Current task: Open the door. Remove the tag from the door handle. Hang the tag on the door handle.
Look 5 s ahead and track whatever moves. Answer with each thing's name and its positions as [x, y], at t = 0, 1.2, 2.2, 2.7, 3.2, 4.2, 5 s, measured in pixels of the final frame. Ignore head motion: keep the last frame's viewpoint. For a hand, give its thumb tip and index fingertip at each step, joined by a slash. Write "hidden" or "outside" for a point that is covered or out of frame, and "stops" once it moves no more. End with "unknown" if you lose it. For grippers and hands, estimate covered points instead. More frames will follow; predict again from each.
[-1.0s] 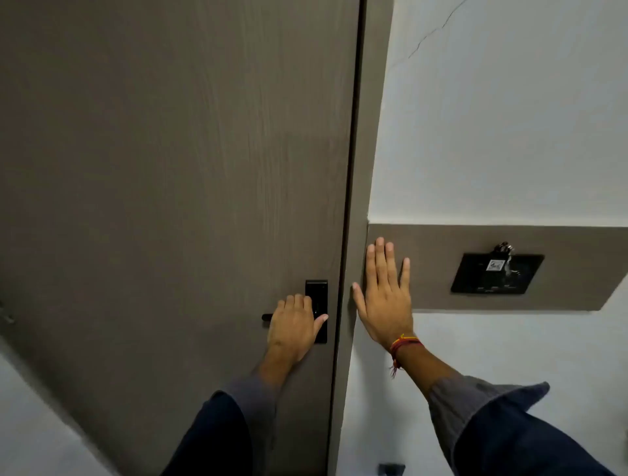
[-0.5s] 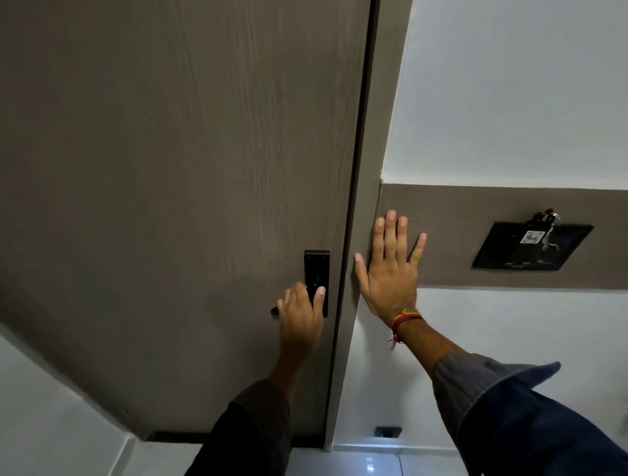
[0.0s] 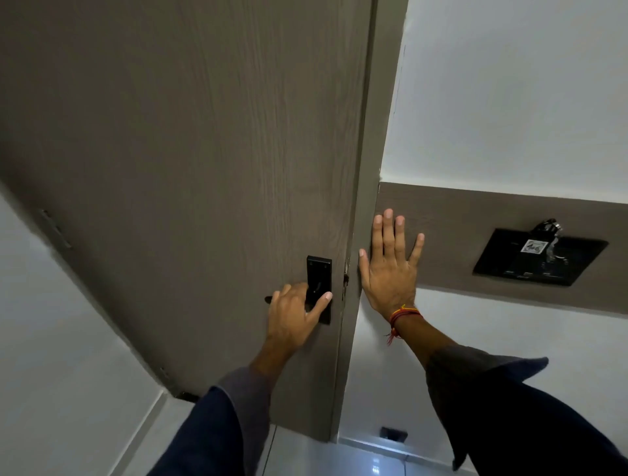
grey-brown wooden door with black lever handle: [221, 201] [177, 268] [92, 380] [75, 402] [65, 358] stops
white do-not-disturb tag: hidden [291, 363] [291, 363] [204, 409] [264, 361] outside outside
left hand: [326, 293]/[310, 293] [262, 407]/[227, 380] outside outside [295, 446]/[253, 404] outside outside
right hand: [364, 248]/[384, 216] [369, 267]/[388, 225] [287, 324]/[284, 275] [187, 368]/[196, 368] [256, 320]/[276, 333] outside outside

